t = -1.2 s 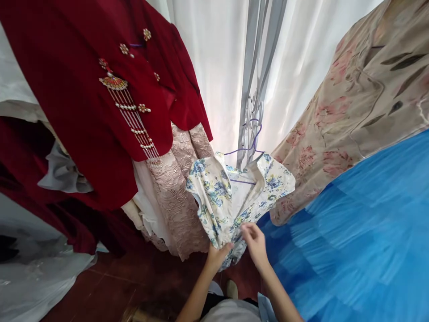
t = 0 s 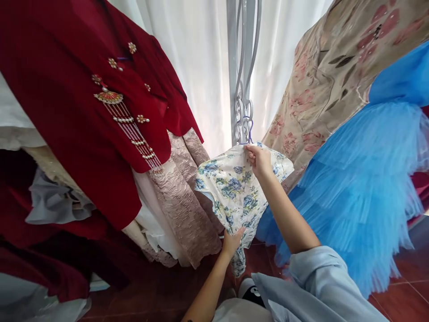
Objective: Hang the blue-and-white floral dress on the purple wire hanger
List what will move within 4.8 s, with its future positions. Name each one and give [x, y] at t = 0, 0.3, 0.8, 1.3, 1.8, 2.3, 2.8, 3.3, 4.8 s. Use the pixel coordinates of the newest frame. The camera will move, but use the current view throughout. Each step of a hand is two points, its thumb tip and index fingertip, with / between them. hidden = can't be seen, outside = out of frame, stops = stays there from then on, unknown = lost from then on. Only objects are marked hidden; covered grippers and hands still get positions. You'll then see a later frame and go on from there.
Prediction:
blue-and-white floral dress: [238, 197] [243, 191] [252, 181] [250, 180] [245, 185] [242, 181] [238, 201] [267, 227] [252, 209]
left hand: [244, 229]/[237, 220] [203, 187]/[199, 181] [257, 152]/[252, 155] [260, 145]/[256, 151] [257, 144]/[251, 148] [229, 137]/[225, 138] [214, 168]/[213, 176] [262, 224]/[263, 222] [227, 170]/[225, 170]
right hand: [246, 145]/[246, 149] [251, 151]/[252, 157] [250, 154]/[253, 162] [252, 153]/[257, 161] [244, 158]/[247, 165] [245, 209]/[243, 212] [241, 219]/[240, 208] [266, 206]/[265, 210] [294, 207]/[292, 209]

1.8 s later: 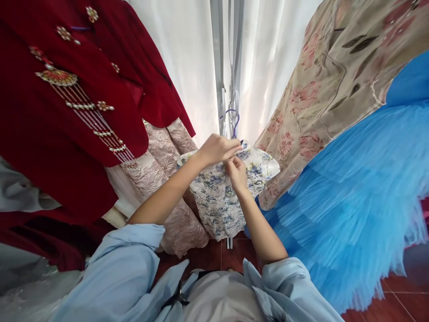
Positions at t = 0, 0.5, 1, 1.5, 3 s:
blue-and-white floral dress: [223, 192] [224, 185] [218, 206] [242, 240] [228, 219]
left hand: [240, 148]/[235, 150] [207, 137]/[205, 137] [194, 169]/[193, 177] [237, 237]/[241, 232] [205, 174]/[205, 173]
right hand: [226, 161]/[230, 169] [227, 214]/[226, 216] [220, 225]/[222, 212] [242, 218]/[242, 221] [278, 220]/[276, 220]

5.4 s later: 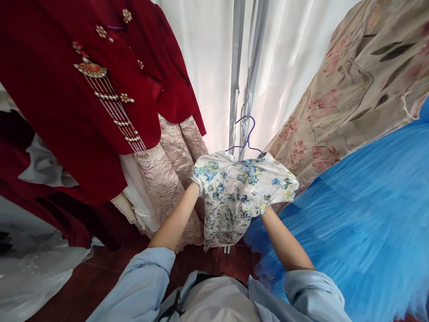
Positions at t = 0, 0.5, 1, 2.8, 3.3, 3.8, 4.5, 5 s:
blue-and-white floral dress: hidden hidden [228, 196] [210, 208] [216, 200] [225, 191] [227, 198] [226, 194]
purple wire hanger: hidden hidden [245, 150] [224, 149] [240, 153] stops

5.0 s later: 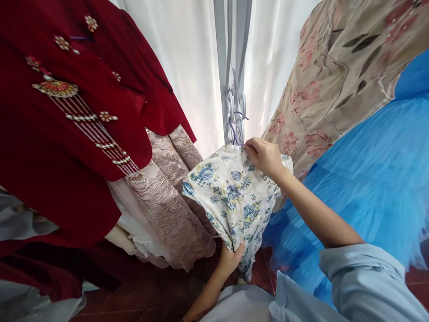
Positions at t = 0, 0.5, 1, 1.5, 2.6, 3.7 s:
blue-and-white floral dress: [236, 199] [237, 197] [240, 191] [238, 194] [257, 198] [259, 247]
left hand: [244, 246]/[241, 234] [218, 167]/[217, 156] [249, 151]/[247, 159] [240, 149]/[238, 151] [239, 214]/[242, 213] [203, 234]/[200, 231]
right hand: [247, 148]/[245, 151] [244, 152]/[244, 156] [244, 160]/[250, 169] [242, 207]/[248, 216] [230, 230]/[230, 217] unknown

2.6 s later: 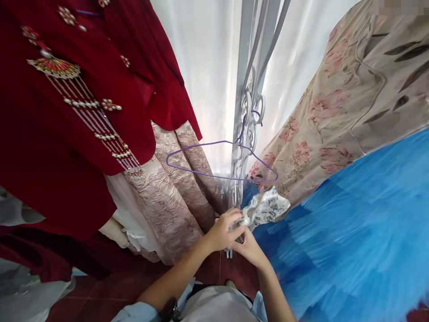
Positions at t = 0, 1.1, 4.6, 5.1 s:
blue-and-white floral dress: [261, 210] [259, 264] [219, 248] [228, 217]
purple wire hanger: [228, 157] [228, 157] [258, 204] [242, 160]
left hand: [241, 226]/[244, 225] [200, 242]/[198, 238] unknown

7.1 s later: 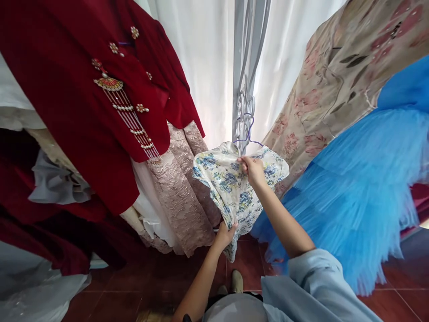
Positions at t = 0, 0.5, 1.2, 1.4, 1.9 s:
blue-and-white floral dress: [236, 190] [236, 193] [242, 191] [243, 185] [242, 182]
left hand: [236, 225]/[237, 218] [235, 223]/[235, 216] [239, 157]/[243, 152] [258, 149]/[255, 152] [256, 138]/[256, 141]
right hand: [241, 156]/[240, 164] [247, 142]/[245, 145] [249, 149]/[247, 156] [251, 150]/[252, 161] [246, 164]/[244, 170]

